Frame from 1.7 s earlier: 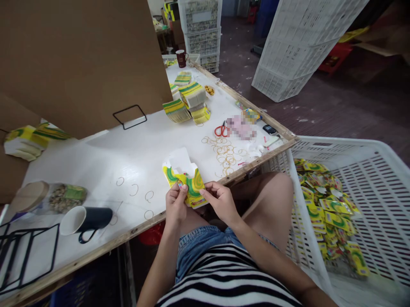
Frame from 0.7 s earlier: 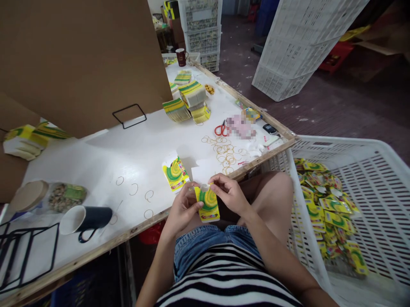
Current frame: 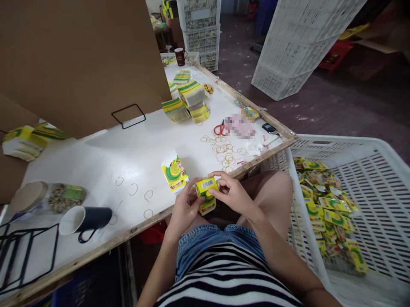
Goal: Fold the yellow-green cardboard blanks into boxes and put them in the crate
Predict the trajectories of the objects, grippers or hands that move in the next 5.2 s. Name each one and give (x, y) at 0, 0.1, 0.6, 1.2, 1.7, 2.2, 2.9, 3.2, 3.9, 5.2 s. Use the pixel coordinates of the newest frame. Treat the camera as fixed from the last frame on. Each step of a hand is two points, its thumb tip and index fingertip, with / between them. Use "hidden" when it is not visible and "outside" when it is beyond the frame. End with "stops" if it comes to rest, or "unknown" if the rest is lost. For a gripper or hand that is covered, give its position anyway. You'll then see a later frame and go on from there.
yellow-green cardboard box: (207, 194) (209, 195) (213, 197) (329, 218) (337, 222) stops
yellow-green cardboard box: (174, 171) (174, 171) (174, 171) (175, 172) (190, 175) (190, 191) (196, 193) (195, 197) (204, 192) (208, 200)
left hand: (205, 198)/(202, 180) (207, 198)/(204, 180) (213, 199)/(208, 180) (185, 191)/(181, 177) (192, 198)/(199, 191) (182, 188)/(190, 180) (192, 193)/(197, 182) (191, 190)/(196, 179) (203, 195)/(192, 173) (209, 201)/(207, 184)
right hand: (211, 190)/(208, 179) (212, 189)/(209, 179) (215, 188)/(211, 179) (251, 171)/(250, 171) (197, 177)/(198, 177) (201, 187)/(202, 180) (200, 191)/(200, 182) (200, 193)/(199, 185) (211, 189)/(210, 172) (214, 192)/(209, 182)

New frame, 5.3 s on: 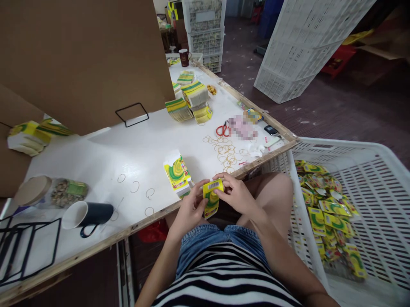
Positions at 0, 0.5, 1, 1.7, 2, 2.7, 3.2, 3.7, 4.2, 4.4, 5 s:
yellow-green cardboard box: (212, 197) (215, 200) (371, 185) hidden hidden hidden hidden hidden hidden hidden hidden
yellow-green cardboard box: (177, 171) (177, 171) (177, 172) (211, 182) (204, 195) (203, 196) (211, 189) (218, 207) (215, 198) (213, 196) (218, 201)
left hand: (210, 199)/(209, 182) (213, 200)/(210, 182) (186, 189)/(183, 174) (211, 212)/(219, 204) (194, 193)/(195, 180) (199, 189)/(200, 185) (207, 192)/(194, 175) (213, 206)/(210, 191) (211, 199)/(208, 184) (211, 198)/(208, 182) (215, 200)/(213, 183)
right hand: (214, 191)/(211, 181) (218, 187)/(212, 181) (301, 168)/(289, 167) (219, 183)/(217, 188) (212, 191)/(211, 195) (204, 198)/(204, 192) (215, 190)/(217, 176) (220, 189)/(218, 192) (223, 187)/(215, 186) (218, 193)/(214, 181) (222, 187)/(217, 185)

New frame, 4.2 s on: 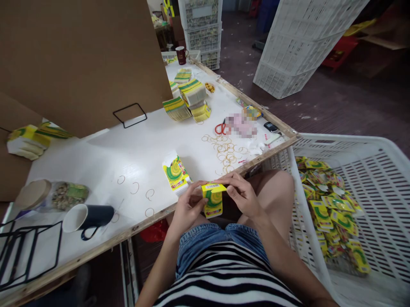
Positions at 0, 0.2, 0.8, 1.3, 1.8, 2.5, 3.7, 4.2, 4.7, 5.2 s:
yellow-green cardboard box: (213, 200) (212, 197) (216, 202) (365, 160) hidden hidden hidden hidden hidden hidden
yellow-green cardboard box: (175, 171) (175, 171) (175, 171) (176, 172) (177, 172) (210, 181) (210, 191) (217, 211) (214, 201) (218, 204)
left hand: (210, 200)/(207, 184) (210, 198)/(207, 183) (214, 201)/(211, 183) (184, 188)/(180, 173) (182, 190)/(183, 180) (201, 209)/(206, 199) (207, 194)/(189, 174) (212, 209)/(206, 189) (210, 202)/(208, 186) (215, 204)/(210, 185)
right hand: (222, 187)/(214, 186) (217, 193)/(213, 181) (220, 187)/(215, 185) (307, 168)/(298, 166) (231, 176)/(228, 179) (216, 185)/(214, 189) (213, 192)/(216, 181) (219, 190)/(219, 192) (219, 193)/(214, 186) (219, 193)/(215, 186)

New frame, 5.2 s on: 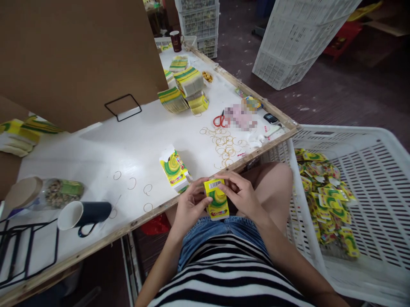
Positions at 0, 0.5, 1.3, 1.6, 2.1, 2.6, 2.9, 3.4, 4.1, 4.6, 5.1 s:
yellow-green cardboard box: (217, 199) (349, 164) hidden hidden hidden hidden hidden hidden hidden hidden hidden
yellow-green cardboard box: (174, 166) (173, 169) (206, 191) (203, 198) (206, 189) (211, 211) (210, 205) (212, 197) (350, 164) hidden hidden
yellow-green cardboard box: hidden hidden (172, 168) (172, 168) (172, 168) (172, 168) (172, 168) (172, 168) (173, 170) (207, 173) (206, 193)
left hand: (214, 199)/(209, 179) (180, 186)/(177, 172) (197, 198)/(195, 183) (196, 200)/(206, 191) (205, 191)/(195, 177) (209, 208)/(203, 191) (209, 204)/(205, 183) (212, 199)/(210, 181) (179, 187)/(178, 175) (201, 203)/(212, 197) (199, 194)/(211, 183)
right hand: (218, 187)/(213, 180) (282, 163)/(271, 160) (216, 185)/(216, 184) (208, 192)/(209, 186) (210, 188)/(213, 186) (216, 189)/(215, 194) (218, 187)/(212, 181) (215, 191)/(214, 182) (276, 160)/(264, 160) (220, 175)/(215, 181) (213, 184)/(216, 181)

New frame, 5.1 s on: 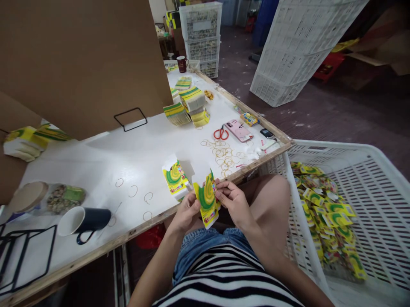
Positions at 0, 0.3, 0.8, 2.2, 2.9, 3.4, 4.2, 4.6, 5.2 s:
yellow-green cardboard box: (208, 200) (210, 199) (212, 191) (216, 198) (328, 167) hidden hidden hidden hidden
yellow-green cardboard box: (175, 176) (175, 176) (175, 176) (175, 176) (176, 177) (214, 176) (211, 197) (217, 206) (218, 204)
left hand: (201, 201)/(212, 191) (204, 202)/(211, 193) (209, 193)/(196, 174) (214, 200)/(210, 182) (184, 193)/(179, 177) (211, 209)/(222, 204) (209, 192)/(208, 184) (215, 206)/(212, 188) (216, 203)/(214, 189)
right hand: (214, 192)/(216, 190) (215, 193)/(216, 190) (216, 191)/(219, 183) (219, 193)/(217, 183) (283, 170)/(270, 171) (224, 184)/(221, 185) (216, 194)/(216, 196) (222, 195)/(218, 187) (228, 192)/(219, 190)

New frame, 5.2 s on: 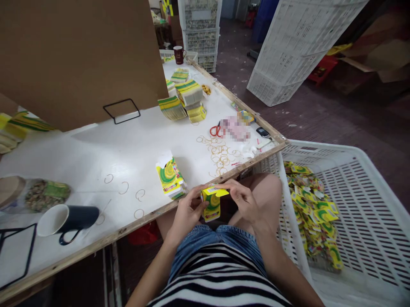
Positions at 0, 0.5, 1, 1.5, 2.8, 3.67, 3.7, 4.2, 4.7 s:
yellow-green cardboard box: (213, 203) (214, 206) (309, 154) hidden hidden hidden hidden hidden hidden
yellow-green cardboard box: (169, 174) (169, 174) (169, 174) (201, 183) (202, 202) (211, 213) (211, 214) (211, 201) (212, 200)
left hand: (210, 202)/(208, 187) (213, 204)/(209, 186) (181, 191)/(176, 175) (198, 209)/(207, 203) (197, 196)/(201, 190) (208, 212)/(203, 197) (208, 212)/(203, 194) (208, 202)/(207, 186) (211, 202)/(208, 183)
right hand: (223, 191)/(214, 189) (217, 195)/(215, 187) (272, 177)/(270, 176) (214, 187)/(209, 192) (205, 201)/(204, 195) (216, 194)/(215, 194) (216, 193)/(215, 195) (222, 188)/(215, 186) (214, 194)/(213, 181)

